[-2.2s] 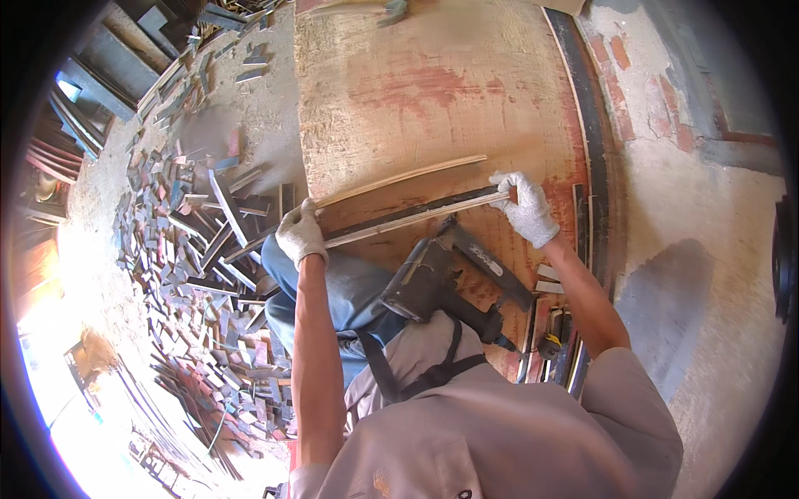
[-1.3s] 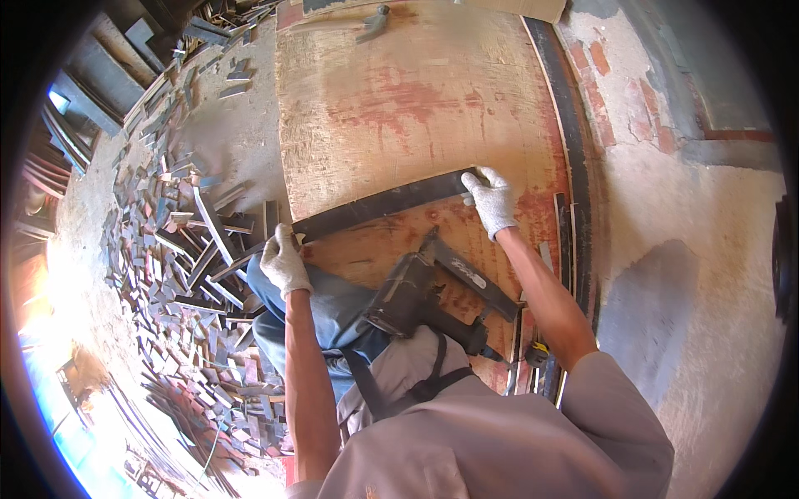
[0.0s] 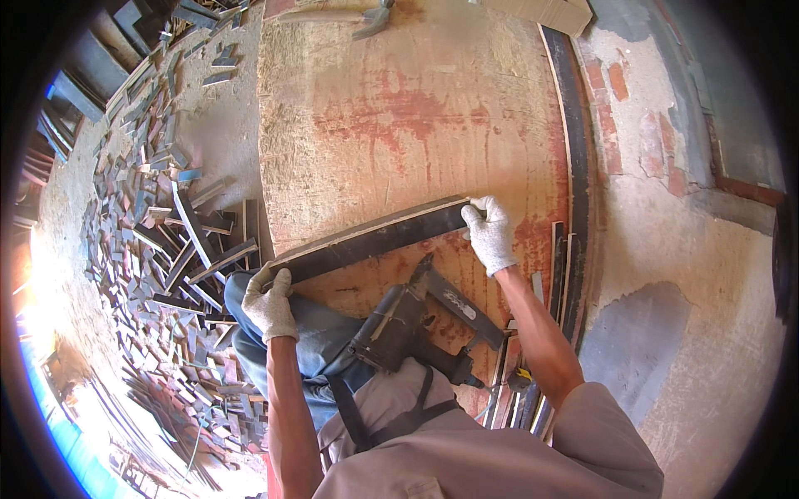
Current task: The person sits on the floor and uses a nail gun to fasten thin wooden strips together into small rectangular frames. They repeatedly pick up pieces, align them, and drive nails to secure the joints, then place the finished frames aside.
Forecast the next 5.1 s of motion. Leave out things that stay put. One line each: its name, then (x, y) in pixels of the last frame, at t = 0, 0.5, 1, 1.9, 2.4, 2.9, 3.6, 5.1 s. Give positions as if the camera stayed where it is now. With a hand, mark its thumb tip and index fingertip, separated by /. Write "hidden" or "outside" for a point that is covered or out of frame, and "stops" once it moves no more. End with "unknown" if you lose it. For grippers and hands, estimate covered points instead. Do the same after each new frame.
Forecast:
long black-faced plywood strip: (372, 243) (374, 242) (388, 234) (379, 235) (381, 233) (382, 231) (380, 235) (392, 233)
long thin plywood strip: (368, 226) (367, 226) (384, 220) hidden hidden hidden hidden (392, 215)
gray nail gun: (409, 328) (409, 328) (409, 328) (409, 328) (432, 319) (533, 234) (536, 233) (501, 266)
left hand: (284, 269)/(272, 263) (290, 271)/(271, 256) (323, 260)/(313, 246) (395, 220)/(387, 222) (392, 217)/(388, 221) (393, 216)/(388, 221) (394, 216)/(389, 219) (305, 243)/(310, 250)
right hand: (463, 206)/(467, 204) (463, 200)/(468, 203) (459, 198)/(467, 203) (460, 242)/(476, 215) (440, 350)/(456, 296) (516, 261)/(513, 266) (517, 262)/(511, 256) (484, 294)/(480, 286)

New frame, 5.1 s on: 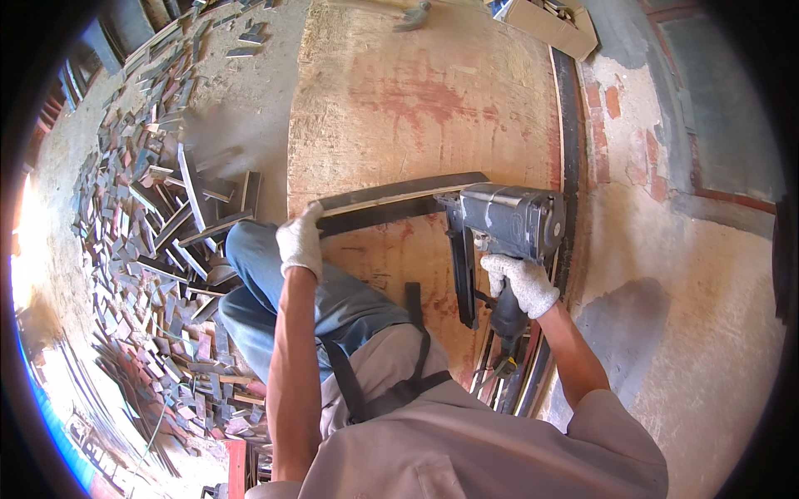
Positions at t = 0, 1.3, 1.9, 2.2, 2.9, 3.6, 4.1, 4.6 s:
long black-faced plywood strip: (393, 211) (424, 207) (424, 206) (431, 201) (173, 236) (160, 156) stops
long thin plywood strip: (399, 188) (419, 194) (420, 193) (426, 190) (169, 232) hidden hidden hidden
gray nail gun: (502, 231) (466, 249) (451, 256) (443, 258) (440, 273) (415, 258) (438, 253) (438, 253)
left hand: (315, 203)/(316, 213) (356, 215)/(361, 215) (353, 216)/(360, 219) (359, 214)/(365, 220) (186, 288)/(204, 277) (252, 291)/(255, 303) (272, 291)/(276, 302) (175, 208)/(179, 209)
right hand: (484, 260)/(479, 254) (447, 285)/(447, 277) (433, 297)/(432, 276) (427, 297)/(426, 276) (432, 286)/(453, 259) (404, 256)/(425, 238) (377, 237)/(414, 195) (362, 235)/(387, 220)

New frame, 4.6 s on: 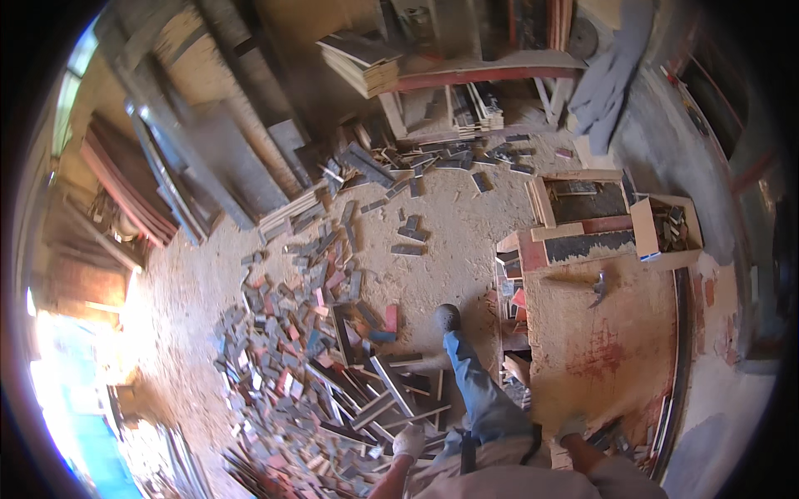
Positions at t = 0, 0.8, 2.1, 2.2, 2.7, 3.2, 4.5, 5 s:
stack of short plywood pieces: hidden hidden hidden hidden (400, 156) (373, 197) (391, 193) (364, 180)
short black plywood piece: hidden (407, 207) (410, 237) (410, 241) (414, 248) (409, 250) (408, 201) (391, 216)
short black plywood piece: hidden (404, 248) (404, 248) (404, 248) (403, 253) (408, 242) (401, 192) hidden
left hand: (424, 431)/(421, 427) (338, 215)/(339, 199) (365, 149)/(368, 131) (385, 157)/(391, 141) (397, 157)/(402, 152) (374, 203)/(375, 192) (393, 188)/(400, 191) (366, 180)/(369, 178)
right hand: (553, 427)/(568, 413) (432, 239)/(440, 243) (420, 249)/(424, 236) (419, 253)/(423, 242) (406, 264)/(409, 256) (405, 255)/(416, 249) (407, 196)/(405, 201) (366, 215)/(370, 215)

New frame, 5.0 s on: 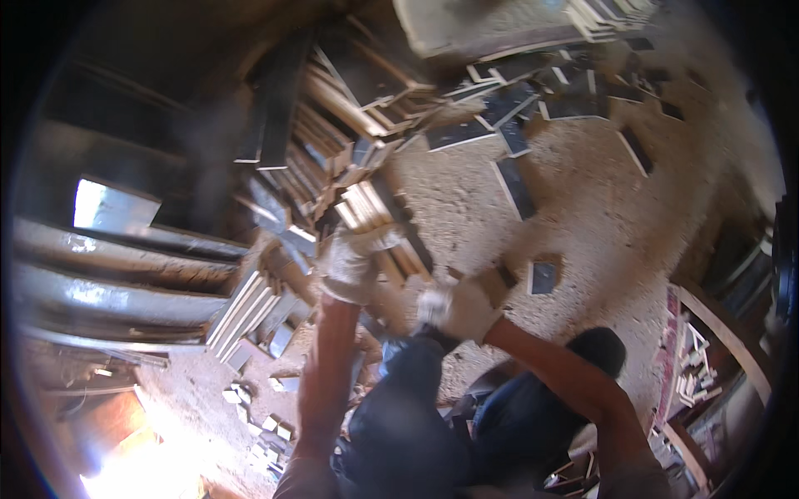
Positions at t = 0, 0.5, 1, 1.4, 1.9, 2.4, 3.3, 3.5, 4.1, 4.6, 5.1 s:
stack of short plywood pieces: (381, 228) (427, 254) (490, 190) (469, 185) (454, 201) (462, 178) (519, 159) (523, 167) (527, 168) (533, 180) (666, 155)
short black plywood piece: (514, 187) (495, 175) (508, 146) (492, 122) (496, 141) (513, 106) hidden hidden hidden hidden hidden
short black plywood piece: (459, 133) (459, 133) (459, 133) (459, 133) (452, 150) hidden hidden hidden hidden hidden hidden
left hand: (392, 233)/(390, 215) (433, 237)/(426, 220) (487, 184)/(479, 172) (469, 184)/(458, 177) (446, 195)/(440, 192) (464, 174)/(451, 169) (491, 150)/(493, 151) (480, 159)/(487, 161) (475, 155)/(504, 162) (473, 180)/(499, 175) (641, 189)/(642, 185)
right hand: (423, 313)/(428, 301) (508, 198)/(513, 163) (509, 118)/(497, 108) (494, 143)/(512, 125) (481, 138)/(476, 131) (497, 116)/(534, 111) (519, 180)/(510, 170) (526, 189)/(517, 171) (538, 171)/(522, 163) (563, 152)/(552, 137) (641, 195)/(686, 167)

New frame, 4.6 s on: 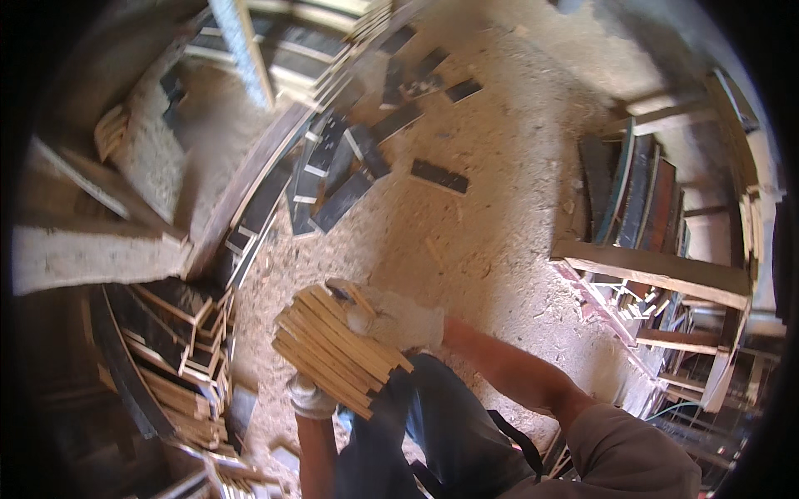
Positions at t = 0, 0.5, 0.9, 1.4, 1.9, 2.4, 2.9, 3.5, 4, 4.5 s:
stack of short plywood pieces: (340, 348) (478, 252) hidden (740, 128) (755, 143) stops
left hand: (295, 380)/(318, 330) (441, 320)/(447, 293) (688, 266)/(706, 213) (479, 175)/(347, 56) (365, 197)/(276, 152) (399, 194)/(303, 139) (371, 207)/(278, 160) (358, 261)/(269, 217) (305, 365)/(240, 336) (337, 244)/(298, 209)
right hand: (344, 316)/(334, 281) (434, 355)/(499, 220) (722, 260)/(746, 152) (729, 150)/(731, 106) (728, 156)/(719, 128) (729, 165)/(718, 133) (753, 148)/(753, 133) (729, 153)/(740, 126) (720, 114)/(724, 103) (450, 154)/(434, 127)

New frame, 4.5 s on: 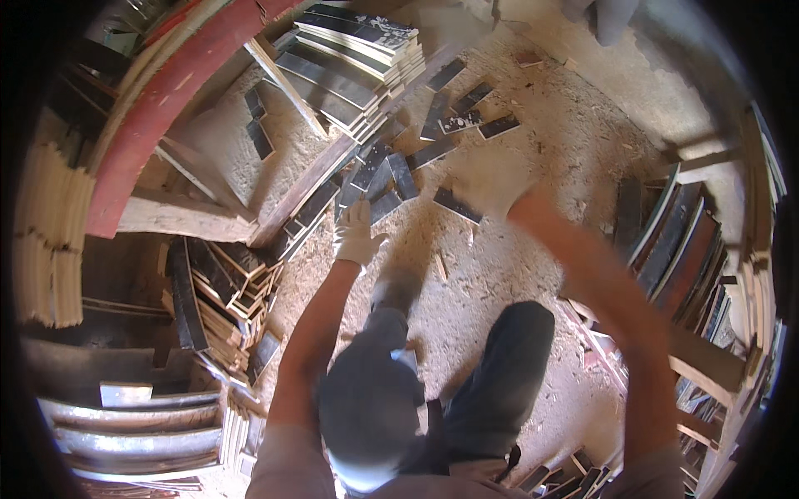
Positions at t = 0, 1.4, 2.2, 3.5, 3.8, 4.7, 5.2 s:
small bundle of plywood pieces: (378, 207) (407, 192) (604, 193) hidden hidden hidden hidden
short black plywood piece: (457, 205) (460, 180) (584, 155) hidden hidden hidden hidden
short black plywood piece: hidden (368, 180) (368, 180) (368, 180) (368, 180) (353, 231) (350, 242)
short black plywood piece: hidden (389, 136) (389, 136) (389, 136) (389, 136) (396, 153) (374, 199)
left hand: (376, 241)/(351, 207) (423, 208)/(414, 202) (512, 165)/(521, 139) (330, 264)/(299, 238) (348, 241)/(313, 217) (364, 278)/(340, 246) (354, 294)/(348, 267)
right hand: (457, 189)/(449, 164) (451, 189)/(461, 175) (533, 202)/(576, 148) unknown

